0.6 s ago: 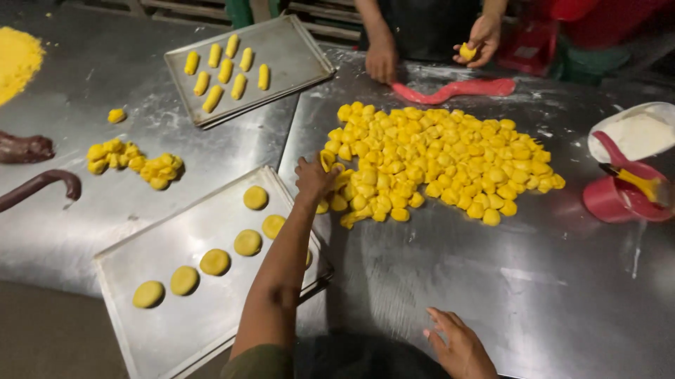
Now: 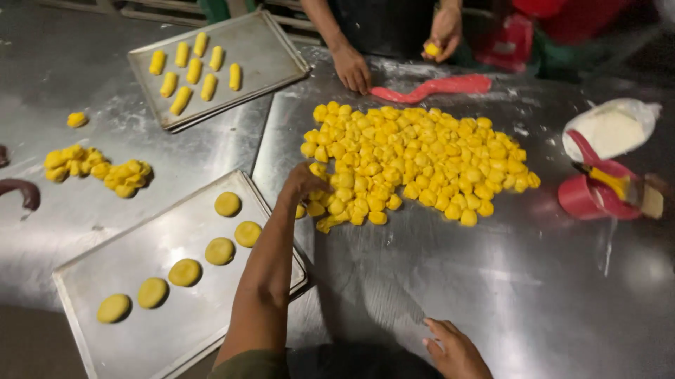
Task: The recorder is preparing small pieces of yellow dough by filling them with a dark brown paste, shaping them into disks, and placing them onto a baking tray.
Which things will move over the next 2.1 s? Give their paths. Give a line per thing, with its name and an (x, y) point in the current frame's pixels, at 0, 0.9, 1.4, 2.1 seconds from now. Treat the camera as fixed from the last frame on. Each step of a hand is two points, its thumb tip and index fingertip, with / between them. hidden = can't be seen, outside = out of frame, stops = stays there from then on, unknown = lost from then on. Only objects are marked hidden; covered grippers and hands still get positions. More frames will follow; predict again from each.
handful of yellow dough pieces: (319, 181) (359, 296) (89, 131) (91, 145)
left hand: (323, 186)/(319, 177) (362, 310)/(345, 287) (93, 137)/(45, 140) (334, 195)/(311, 177)
right hand: (426, 340)/(426, 318) (381, 281)/(354, 283) (401, 279)/(387, 278) (409, 308)/(402, 301)

